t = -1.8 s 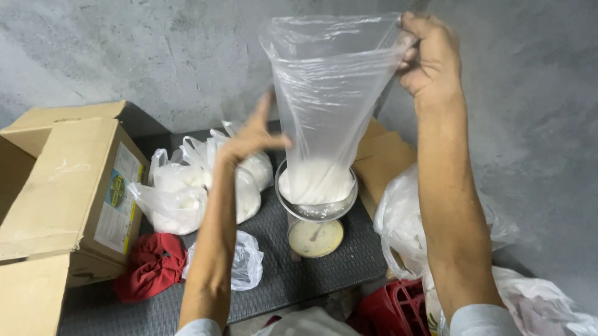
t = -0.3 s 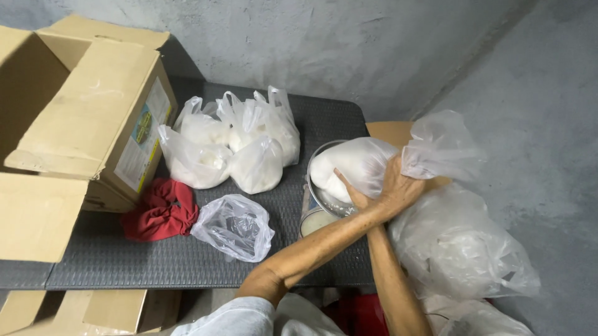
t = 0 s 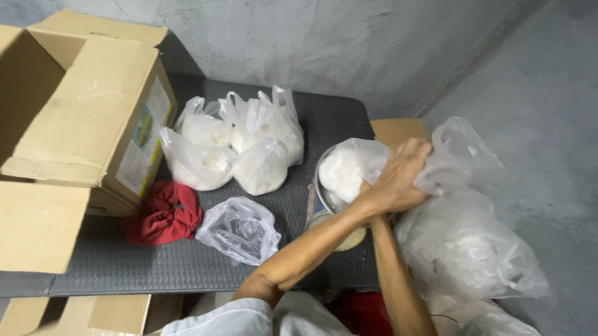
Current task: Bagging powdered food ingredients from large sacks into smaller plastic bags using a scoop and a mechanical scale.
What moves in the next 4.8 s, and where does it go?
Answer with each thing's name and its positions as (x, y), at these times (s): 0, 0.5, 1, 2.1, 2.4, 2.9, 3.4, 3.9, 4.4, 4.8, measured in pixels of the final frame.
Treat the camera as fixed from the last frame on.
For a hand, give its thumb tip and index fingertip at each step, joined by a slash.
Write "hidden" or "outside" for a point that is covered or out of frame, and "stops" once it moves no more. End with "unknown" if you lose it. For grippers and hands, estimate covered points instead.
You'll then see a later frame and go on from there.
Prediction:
clear bag of white powder: (355, 170) (378, 173) (359, 186) (361, 203) (360, 204) (355, 202) (357, 205) (365, 210) (372, 211) (371, 219)
left hand: (439, 197)/(432, 151) (363, 202)/(358, 138) (369, 194)/(377, 149) (370, 191)/(373, 187) (367, 187)/(372, 189) (365, 185)/(372, 183) (367, 201)/(368, 191) (377, 176)/(377, 172) (374, 199)/(373, 195) (369, 206)/(374, 198)
right hand: (367, 168)/(354, 163) (380, 164)/(372, 159) (372, 151)/(366, 148) (541, 146)/(533, 140) (585, 217)/(592, 208) (388, 199)/(396, 169) (451, 214)/(445, 212) (328, 247)/(328, 236) (307, 247)/(301, 232) (376, 196)/(368, 191)

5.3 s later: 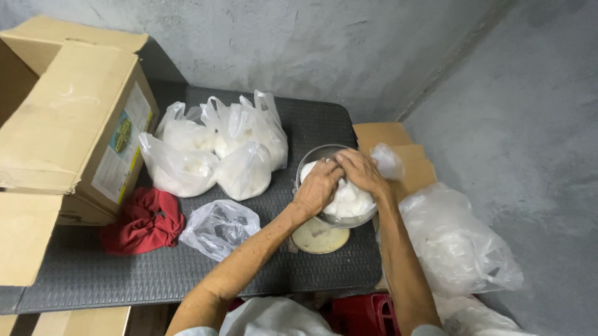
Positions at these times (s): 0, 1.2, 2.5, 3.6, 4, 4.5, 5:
left hand: (337, 182)/(343, 174) (340, 170)/(345, 164) (345, 169)/(341, 169) (350, 181)/(350, 172) (350, 180)/(350, 170) (357, 185)/(358, 171) (360, 185)/(361, 179)
right hand: (341, 156)/(337, 159) (352, 175)/(355, 171) (352, 175)/(355, 169) (351, 176)/(359, 174) (360, 168)/(361, 170) (367, 170)/(370, 170) (367, 175)/(367, 178)

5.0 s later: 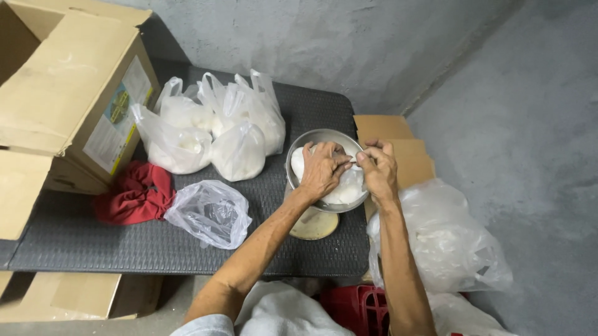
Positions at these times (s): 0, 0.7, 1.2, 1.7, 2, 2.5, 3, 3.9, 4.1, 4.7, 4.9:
clear bag of white powder: (340, 179) (338, 174) (337, 178) (335, 148) (331, 135) (232, 220) (227, 222) (237, 202) (240, 198) (233, 187) (226, 182)
small translucent carrier bag: (210, 213) (210, 213) (210, 213) (221, 211) (219, 214) (245, 194) (248, 210) (242, 210) (243, 208) (236, 197) (231, 192)
left hand: (350, 167)/(351, 161) (343, 153)/(339, 146) (330, 162)/(334, 151) (215, 182)/(211, 163) (193, 194)/(184, 184) (213, 192)/(220, 187) (212, 209)/(223, 210) (227, 208)/(240, 200) (209, 205)/(218, 192) (195, 166)/(208, 166) (196, 158)/(208, 159)
right hand: (358, 157)/(358, 159) (347, 168)/(356, 146) (343, 159)/(345, 155) (356, 133)/(361, 135) (365, 121)/(379, 123) (249, 214)/(252, 209) (249, 215)/(248, 215) (248, 215)/(244, 211) (242, 220)/(248, 208) (273, 190)/(269, 191) (266, 185)/(262, 189)

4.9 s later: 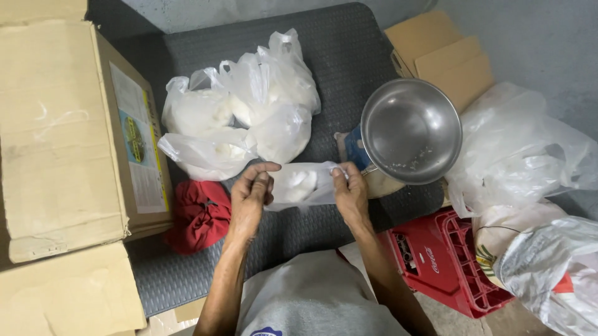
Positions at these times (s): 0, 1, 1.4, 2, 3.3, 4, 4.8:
small translucent carrier bag: (301, 186) (278, 193) (261, 194) (244, 184) (400, 244) stops
large translucent bag of plastic bags: (514, 151) (514, 151) (514, 151) (514, 151) (510, 166) (508, 163) (549, 181)
left hand: (265, 175)/(277, 170) (285, 196)/(285, 185) (266, 193)/(270, 186) (244, 184)/(239, 168) (516, 204)/(522, 172) (472, 225)/(479, 217) (487, 189)/(493, 192)
right hand: (337, 170)/(332, 173) (299, 205)/(298, 181) (264, 215)/(276, 177) (240, 200)/(249, 160) (483, 273)/(478, 264) (499, 192)/(502, 177) (558, 218)/(552, 220)

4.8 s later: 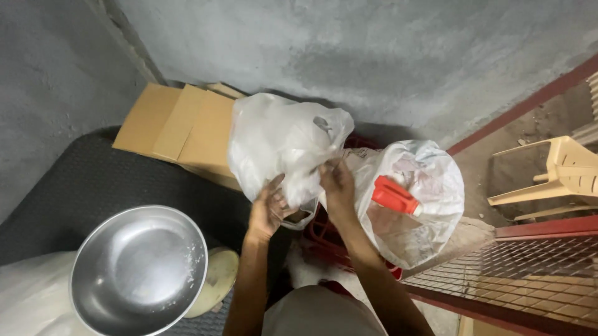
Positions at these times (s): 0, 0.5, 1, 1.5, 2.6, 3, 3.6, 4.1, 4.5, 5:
empty clear plastic bag: (301, 182) (290, 193) (288, 186) (290, 192) (301, 205) (290, 204) (303, 223) (311, 197) (227, 172) (136, 246)
left hand: (274, 185)/(286, 177) (266, 180)/(265, 172) (257, 188)/(252, 171) (264, 195)/(262, 184) (276, 217)/(274, 209) (256, 194)/(254, 185) (283, 204)/(278, 189) (299, 225)/(292, 204) (166, 234)/(166, 194) (53, 301)/(56, 270)
right hand: (319, 166)/(320, 169) (317, 191)/(319, 184) (328, 177)/(327, 172) (325, 176)/(320, 171) (340, 171)/(330, 170) (313, 203)/(309, 200) (312, 197)/(306, 182) (344, 159)/(335, 168) (282, 154)/(266, 132) (144, 226)/(143, 190)

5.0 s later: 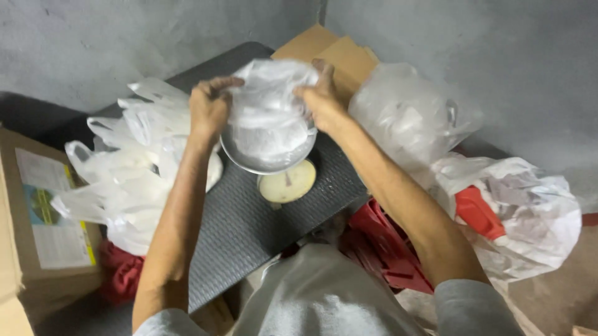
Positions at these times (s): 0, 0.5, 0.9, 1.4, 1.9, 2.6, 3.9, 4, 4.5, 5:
empty clear plastic bag: (271, 107) (261, 127) (258, 127) (261, 127) (262, 127) (280, 137) stops
white woven sack: (509, 217) (509, 217) (509, 217) (509, 217) (509, 217) (509, 217) (518, 240) (514, 237) (528, 236) (505, 230)
left hand: (222, 97)/(236, 79) (233, 127)/(237, 110) (237, 127)/(234, 111) (238, 136)/(243, 128) (243, 121)/(245, 112) (364, 132)/(370, 119) (565, 253)/(560, 222) (576, 285)/(585, 258) (521, 239)/(529, 210) (397, 170)/(410, 146)
right hand: (294, 86)/(305, 65) (287, 128)/(279, 107) (290, 134)/(281, 104) (288, 123)/(274, 115) (284, 145)/(274, 141) (495, 240)/(510, 224) (514, 275)/(525, 270) (516, 276)/(524, 267) (506, 258)/(509, 246) (499, 253)/(507, 249)

